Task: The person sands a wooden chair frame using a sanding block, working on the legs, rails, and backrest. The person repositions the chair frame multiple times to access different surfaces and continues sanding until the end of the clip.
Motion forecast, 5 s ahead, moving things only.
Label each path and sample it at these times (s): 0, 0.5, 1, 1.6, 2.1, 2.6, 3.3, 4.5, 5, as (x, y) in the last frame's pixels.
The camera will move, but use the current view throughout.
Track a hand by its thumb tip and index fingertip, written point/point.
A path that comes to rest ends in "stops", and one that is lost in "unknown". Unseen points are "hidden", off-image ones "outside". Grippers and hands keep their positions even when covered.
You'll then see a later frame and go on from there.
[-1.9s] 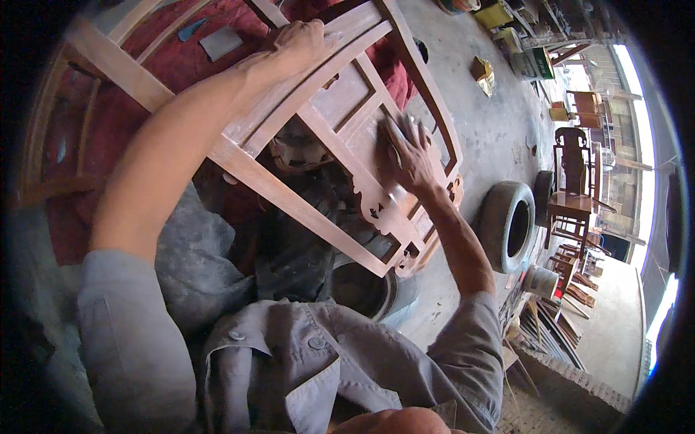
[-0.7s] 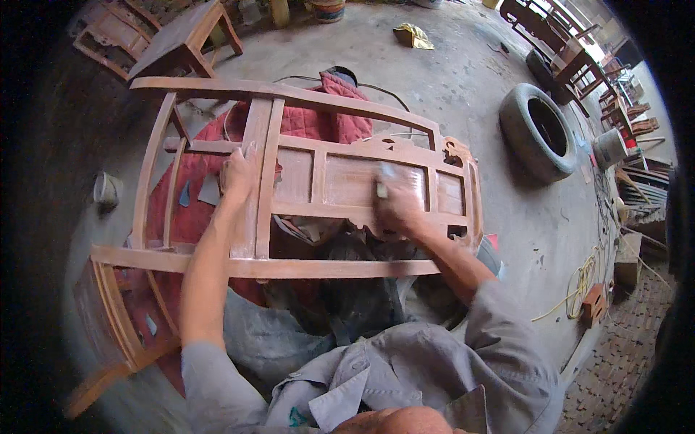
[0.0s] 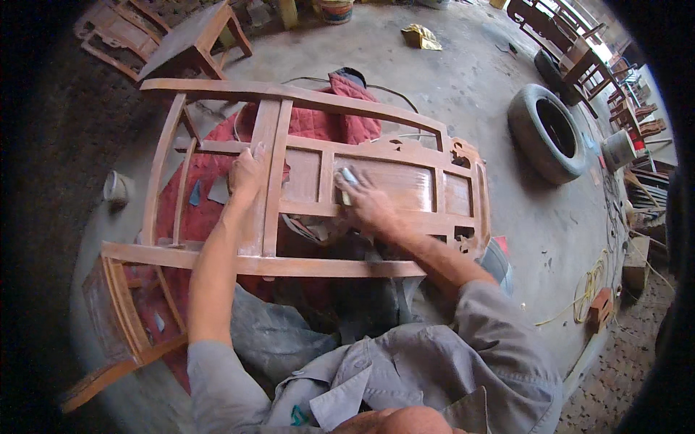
folded sandpaper pad: (346, 181) (402, 184) (418, 187) (356, 182) (402, 193) (428, 194) (394, 190) (390, 281) (418, 286)
left hand: (262, 145)/(251, 156) (262, 146)/(253, 156) (275, 139)/(263, 147) (270, 141)/(259, 150) (274, 141)/(264, 148) (274, 136)/(262, 146) (269, 144)/(259, 152) (398, 265)/(391, 256) (400, 276)/(399, 265)
right hand: (350, 205)/(339, 178) (402, 203)/(390, 177) (414, 206)/(400, 182) (370, 202)/(349, 189) (419, 211)/(395, 202) (441, 215)/(417, 201) (399, 214)/(388, 190) (392, 301)/(417, 255) (434, 271)/(435, 269)

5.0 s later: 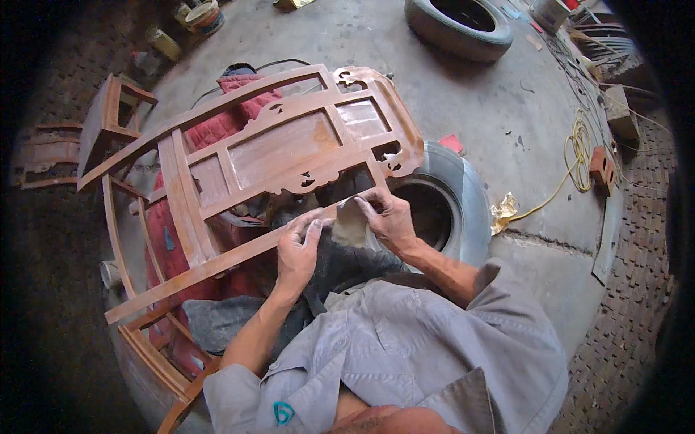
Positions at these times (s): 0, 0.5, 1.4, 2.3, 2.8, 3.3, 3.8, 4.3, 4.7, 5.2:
folded sandpaper pad: (350, 224) (354, 233) (346, 225) (298, 157) (309, 161) (292, 170) (315, 163) (312, 149) (305, 126) (303, 130)
left hand: (320, 223)/(321, 213) (338, 212)/(354, 213) (334, 227)/(342, 197) (298, 163)/(306, 148) (305, 167)/(326, 152) (296, 171)/(308, 160) (317, 165)/(335, 152) (313, 155)/(333, 143) (305, 130)/(320, 117) (296, 132)/(312, 115)
right hand: (359, 202)/(362, 199) (370, 213)/(368, 219) (343, 214)/(346, 233) (439, 136)/(441, 144) stops

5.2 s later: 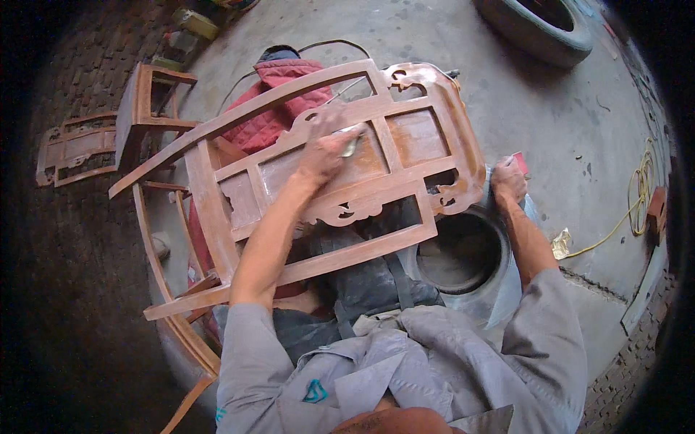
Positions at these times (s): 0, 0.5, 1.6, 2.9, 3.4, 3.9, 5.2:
folded sandpaper pad: (350, 141) (350, 142) (363, 145) (371, 171) (368, 165) (372, 144) (361, 159)
left hand: (341, 143)/(361, 125) (340, 146)/(362, 131) (369, 162)/(369, 138) (352, 190)/(371, 175) (359, 174)/(378, 160) (363, 163)/(367, 146) (357, 177)/(360, 160)

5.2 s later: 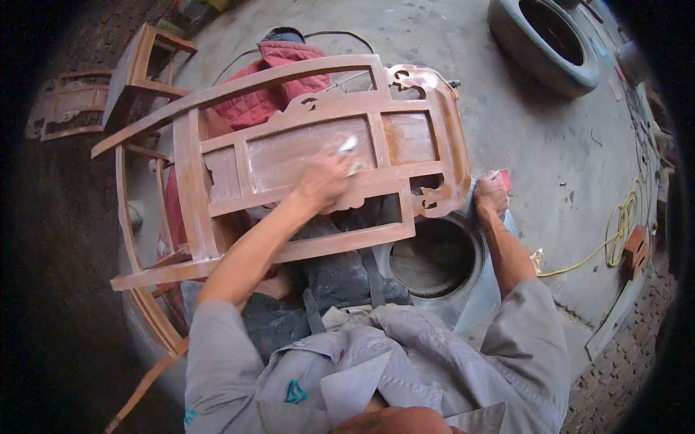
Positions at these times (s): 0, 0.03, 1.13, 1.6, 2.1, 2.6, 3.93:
folded sandpaper pad: (350, 152) (359, 151) (351, 167) (247, 178) (268, 169) (289, 166) (373, 147)
left hand: (343, 169)/(348, 153) (348, 168)/(354, 153) (336, 183)/(358, 171) (256, 185)/(259, 163) (256, 165)/(261, 148) (284, 161)/(287, 161) (364, 144)/(365, 142)

